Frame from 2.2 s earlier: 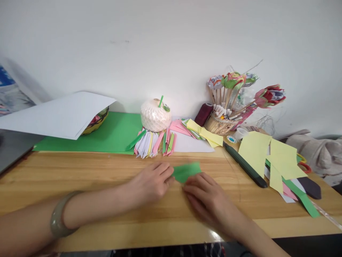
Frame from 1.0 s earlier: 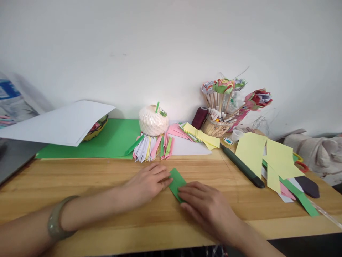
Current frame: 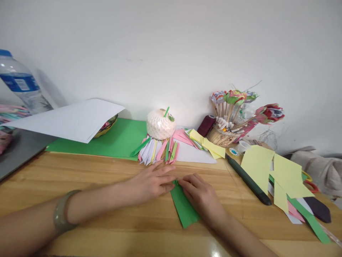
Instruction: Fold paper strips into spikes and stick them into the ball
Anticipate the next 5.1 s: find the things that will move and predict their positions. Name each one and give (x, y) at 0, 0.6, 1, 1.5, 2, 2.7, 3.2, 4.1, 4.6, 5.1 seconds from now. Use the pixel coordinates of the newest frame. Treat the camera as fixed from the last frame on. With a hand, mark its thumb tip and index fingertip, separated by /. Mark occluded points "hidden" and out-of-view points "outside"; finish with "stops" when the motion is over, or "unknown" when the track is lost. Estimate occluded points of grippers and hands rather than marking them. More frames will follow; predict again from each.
green paper strip: (184, 203) (184, 204) (184, 204) (183, 196) (184, 188) (180, 184) (180, 185) (180, 183) (181, 184) (179, 194)
left hand: (168, 189)/(176, 186) (166, 190)/(177, 188) (166, 189)/(176, 188) (163, 182)/(178, 179) (173, 200)/(173, 196) (171, 196)/(168, 198) (170, 196)/(166, 199) (171, 199)/(170, 198) (172, 198)/(169, 196) (172, 192)/(170, 192)
right hand: (183, 185)/(177, 184) (182, 188)/(177, 185) (185, 189)/(178, 186) (195, 214)/(188, 218) (183, 210)/(177, 200) (184, 196)/(183, 202) (184, 193)/(185, 200) (185, 192)/(184, 197) (188, 193)/(183, 195) (178, 206)/(174, 206)

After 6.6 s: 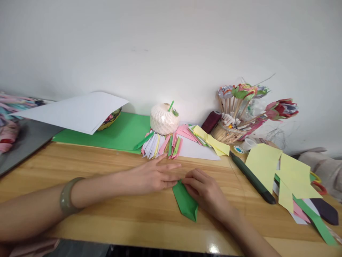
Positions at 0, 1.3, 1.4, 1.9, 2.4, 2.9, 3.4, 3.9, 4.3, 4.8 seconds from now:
green paper strip: (185, 200) (185, 187) (184, 186) (184, 183) (185, 180) (184, 191) stops
left hand: (168, 187)/(177, 186) (173, 185)/(168, 187) (173, 186)/(167, 187) (174, 185)/(168, 188) (173, 183)/(172, 186) (175, 196)/(173, 202) (173, 196)/(171, 203) (171, 196)/(170, 200) (170, 196)/(170, 200) (176, 200)/(184, 206)
right hand: (185, 183)/(182, 185) (207, 197)/(196, 191) (202, 195)/(192, 190) (201, 192)/(194, 190) (199, 188)/(196, 193) (198, 195)/(197, 200) stops

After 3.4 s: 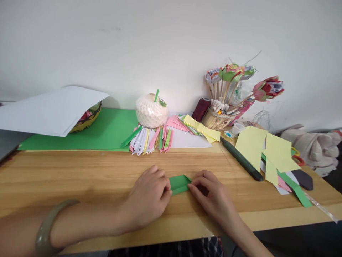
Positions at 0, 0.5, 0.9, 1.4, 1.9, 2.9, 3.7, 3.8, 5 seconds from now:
green paper strip: (178, 184) (178, 184) (178, 184) (177, 185) (176, 186) (182, 180) (184, 182) stops
left hand: (168, 188)/(166, 196) (165, 189)/(165, 193) (164, 189)/(164, 194) (170, 193)/(179, 197) (168, 196)/(169, 197) (179, 175)/(181, 171) (176, 180)/(175, 178) (175, 179)/(173, 181) (174, 182)/(170, 186)
right hand: (192, 182)/(192, 189) (191, 183)/(192, 190) (192, 183)/(193, 189) (192, 182)/(194, 189) (193, 184)/(194, 187) (197, 179)/(186, 173) (199, 176)/(194, 177) (199, 177)/(193, 177) (200, 186)/(192, 182)

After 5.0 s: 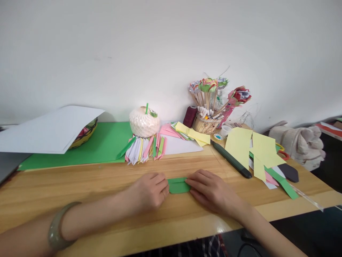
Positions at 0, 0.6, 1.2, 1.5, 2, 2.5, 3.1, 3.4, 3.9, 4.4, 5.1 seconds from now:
green paper strip: (178, 186) (178, 183) (177, 183) (177, 183) (177, 183) (176, 182) (178, 182) (176, 183) (176, 183) (174, 180) (178, 178)
left hand: (168, 187)/(165, 192) (168, 186)/(167, 188) (168, 183)/(167, 187) (166, 182)/(165, 187) (169, 184)/(175, 186) (169, 199)/(175, 186) (161, 198)/(174, 187) (165, 194)/(174, 188) (175, 185)/(169, 188) (168, 179)/(165, 180) (174, 179)/(175, 183)
right hand: (192, 188)/(185, 185) (189, 184)/(189, 187) (190, 183)/(191, 188) (190, 182)/(191, 187) (191, 180)/(189, 182) (177, 210)/(173, 185) (194, 207)/(184, 188) (191, 195)/(182, 185) (182, 187)/(184, 191) (181, 176)/(182, 178) (183, 180)/(180, 179)

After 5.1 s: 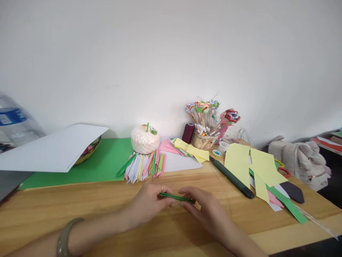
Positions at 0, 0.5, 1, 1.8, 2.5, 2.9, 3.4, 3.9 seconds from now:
green paper strip: (177, 198) (178, 199) (181, 204) (180, 219) (145, 166) (153, 161) hidden hidden
stack of yellow and green paper strips: (191, 150) (191, 150) (191, 150) (191, 150) (191, 150) (191, 147) (188, 143) hidden
left hand: (173, 198)/(174, 203) (177, 196)/(172, 208) (172, 203)/(169, 215) (159, 211)/(158, 226) (136, 167)/(135, 164) (158, 181)/(162, 176) (160, 172)/(162, 162) (165, 176)/(167, 165)
right hand: (182, 200)/(179, 199) (187, 199)/(181, 213) (190, 205)/(197, 219) (197, 225)/(202, 240) (198, 171)/(196, 176) (182, 161)/(181, 154) (185, 153)/(186, 148) unknown

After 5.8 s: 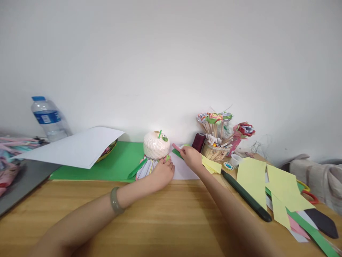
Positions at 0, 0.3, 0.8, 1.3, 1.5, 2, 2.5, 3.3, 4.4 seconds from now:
pink paper strip: (178, 149) (178, 151) (187, 192) (182, 221) (182, 224) (181, 234) (181, 233) (181, 232) (181, 208)
right hand: (180, 155)/(182, 150) (181, 152)/(183, 149) (195, 198)/(188, 196) (199, 229)/(194, 233) (199, 228)/(199, 237) (201, 233)/(201, 235) (199, 230)/(205, 239) (201, 231)/(205, 241) (194, 203)/(196, 207)

